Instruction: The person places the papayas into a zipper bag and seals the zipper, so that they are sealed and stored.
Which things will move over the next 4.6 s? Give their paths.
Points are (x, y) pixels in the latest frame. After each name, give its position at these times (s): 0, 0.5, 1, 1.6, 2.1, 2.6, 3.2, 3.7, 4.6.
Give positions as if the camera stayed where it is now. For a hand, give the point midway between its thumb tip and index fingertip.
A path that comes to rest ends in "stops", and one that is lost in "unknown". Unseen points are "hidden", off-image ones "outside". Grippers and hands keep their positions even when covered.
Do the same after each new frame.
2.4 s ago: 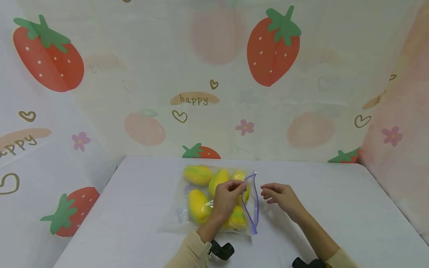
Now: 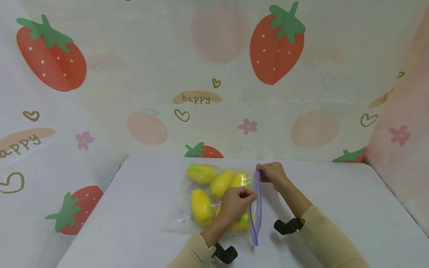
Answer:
left hand: (251, 191) (254, 197) (250, 171) (247, 157) (249, 157) (251, 159) (250, 160) (252, 161) (245, 154)
right hand: (251, 166) (251, 166) (252, 166) (251, 165) (250, 165) (250, 164) (250, 165) (252, 167) (248, 174)

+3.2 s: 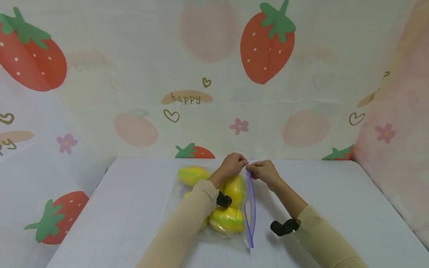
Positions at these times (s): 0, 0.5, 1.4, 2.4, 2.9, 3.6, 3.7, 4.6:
left hand: (242, 161) (244, 161) (236, 154) (238, 158) (235, 156) (229, 151) (226, 150) (233, 153)
right hand: (242, 165) (244, 167) (240, 174) (239, 176) (239, 181) (242, 211) (241, 217) (247, 226)

